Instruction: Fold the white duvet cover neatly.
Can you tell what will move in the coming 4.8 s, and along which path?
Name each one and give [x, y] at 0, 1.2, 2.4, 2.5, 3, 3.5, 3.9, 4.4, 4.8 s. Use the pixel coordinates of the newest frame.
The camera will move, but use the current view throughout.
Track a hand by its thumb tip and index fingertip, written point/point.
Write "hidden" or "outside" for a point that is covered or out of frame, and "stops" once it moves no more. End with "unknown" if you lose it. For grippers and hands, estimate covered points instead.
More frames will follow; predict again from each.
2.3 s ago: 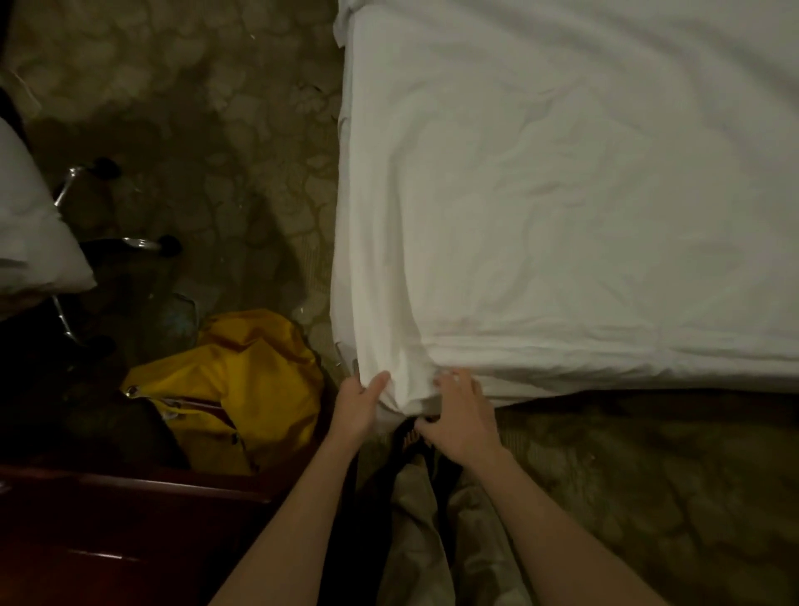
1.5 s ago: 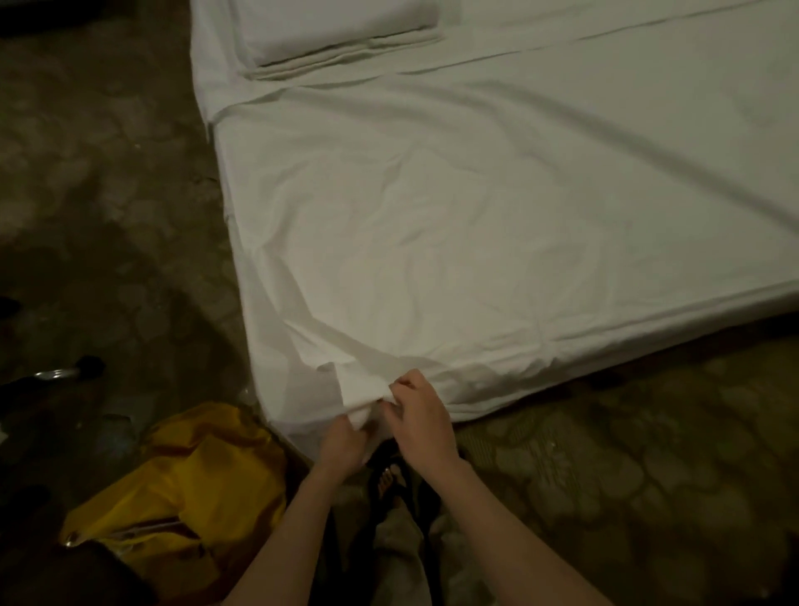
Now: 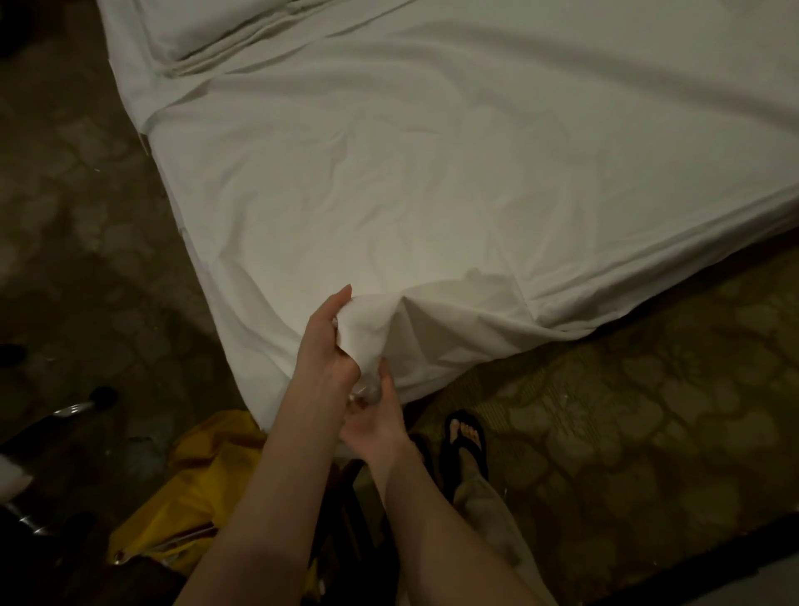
white duvet cover: [437, 162] [529, 82] [508, 6] [489, 14] [479, 20] outside outside outside outside
left hand: [360, 288]/[377, 297] [371, 317]/[362, 320] [255, 179]/[274, 192] [243, 162]/[266, 198] [219, 120]/[230, 146] [239, 103]/[224, 134] [302, 149]/[311, 145] [602, 112]/[590, 116] [695, 74]/[681, 68]
right hand: [370, 355]/[340, 374] [494, 338]/[491, 348] [554, 103]/[556, 98] [542, 94]/[543, 87] [530, 149]/[527, 147] [568, 5]/outside [497, 23]/[482, 44] [643, 31]/[635, 35] [702, 134]/[697, 142]

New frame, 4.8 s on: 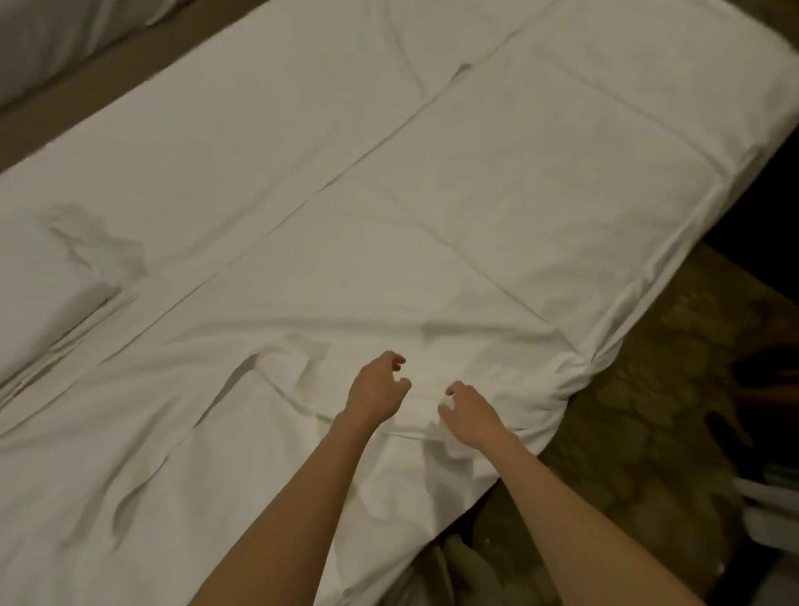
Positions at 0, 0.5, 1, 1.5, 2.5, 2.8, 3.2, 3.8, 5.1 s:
white duvet cover: [375, 262] [416, 267] [436, 215] [410, 215] [563, 138] [573, 106] [567, 127] [609, 86] [542, 66]
left hand: [404, 376]/[400, 357] [524, 407]/[497, 406] [461, 319]/[445, 337] [349, 326]/[327, 300] [633, 242]/[627, 245] [672, 217]/[662, 222] [668, 264]/[659, 241] [706, 121]/[690, 142] [557, 118]/[549, 128]
right hand: [440, 401]/[447, 391] [544, 371]/[548, 384] [599, 268]/[594, 282] [448, 284]/[445, 296] [673, 234]/[671, 243] [664, 249]/[650, 272] [657, 260]/[643, 281] [720, 117]/[720, 121] [646, 73]/[645, 71]

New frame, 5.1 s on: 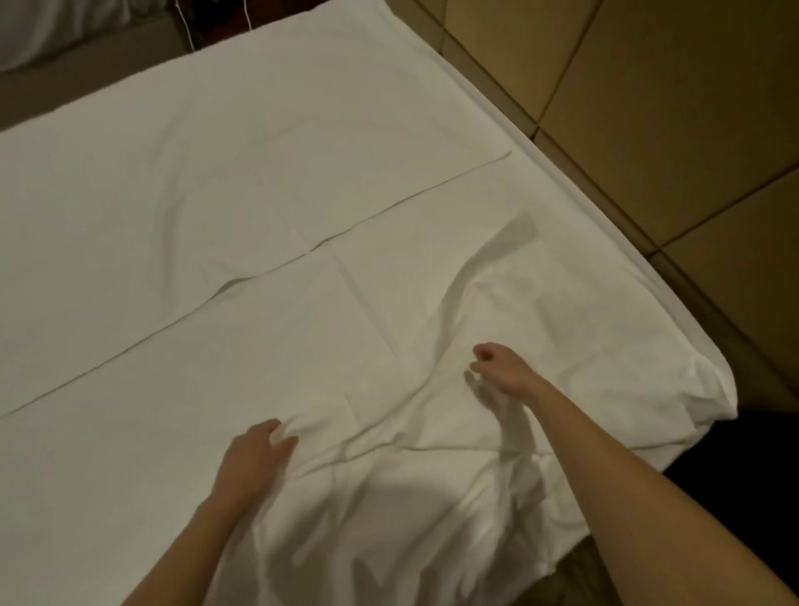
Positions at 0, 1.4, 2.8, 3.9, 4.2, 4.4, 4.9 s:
white duvet cover: [337, 312] [393, 228] [541, 318] [515, 289] [499, 271] [504, 269] [468, 267]
left hand: [294, 434]/[287, 440] [325, 231]/[314, 239] [586, 239]/[579, 239] [526, 186]/[511, 159] [501, 166]/[481, 143] [510, 176]/[490, 143] [486, 164]/[468, 143]
right hand: [470, 365]/[467, 364] [525, 169]/[521, 180] [699, 356]/[718, 371] [723, 346]/[721, 356] [710, 356]/[705, 373] [704, 348]/[709, 358] [566, 224]/[561, 210]

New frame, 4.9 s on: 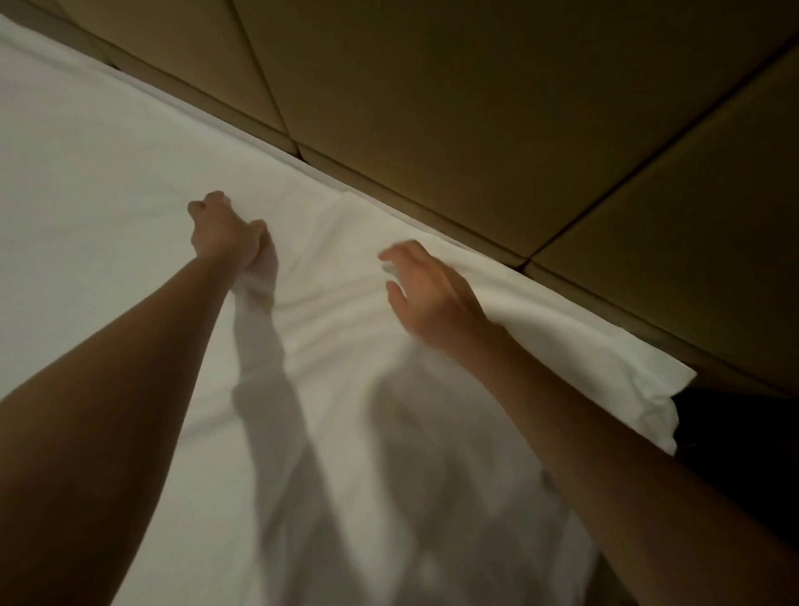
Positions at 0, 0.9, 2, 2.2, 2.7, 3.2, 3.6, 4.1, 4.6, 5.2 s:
white duvet cover: [312, 362] [234, 374] [234, 374] [234, 374] [234, 374] outside outside outside outside outside
left hand: [258, 220]/[219, 197] [367, 303]/[356, 267] outside outside outside outside outside outside outside outside
right hand: [393, 281]/[380, 257] [378, 294]/[375, 271] outside outside outside outside outside outside outside outside

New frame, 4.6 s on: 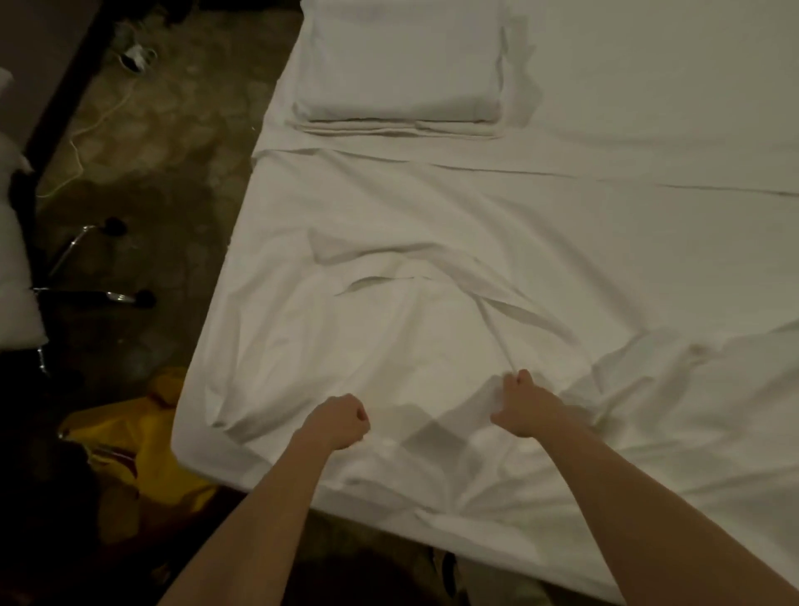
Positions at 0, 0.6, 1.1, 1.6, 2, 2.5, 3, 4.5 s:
white duvet cover: [512, 300] [479, 255] [415, 211] [448, 227] [518, 260] [650, 264] [746, 242] outside
left hand: [362, 423]/[362, 431] [339, 243]/[336, 253] [284, 189]/[278, 189] [320, 198]/[325, 194] [492, 211]/[497, 180] [535, 237]/[519, 241] [487, 211]/[470, 221] outside
right hand: [490, 410]/[505, 383] [450, 334]/[458, 359] [397, 206]/[398, 216] [448, 235]/[443, 236] [590, 241]/[596, 227] [692, 300]/[687, 308] [761, 271]/[752, 263] outside

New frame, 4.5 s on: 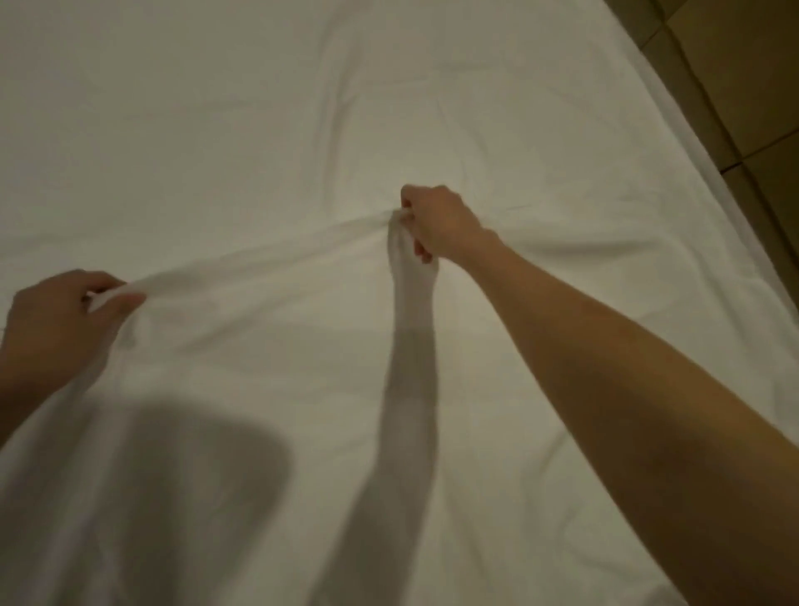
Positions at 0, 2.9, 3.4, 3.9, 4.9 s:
white duvet cover: [350, 287] [543, 212] [543, 210] [216, 317] [216, 317]
left hand: [141, 289]/[130, 303] [487, 211]/[475, 214] [551, 187]/[539, 181] [570, 218]/[566, 182] [211, 436]/[185, 391]
right hand: [415, 218]/[410, 223] [649, 162]/[635, 148] [667, 157]/[662, 161] [630, 178]/[647, 157] [246, 433]/[250, 374]

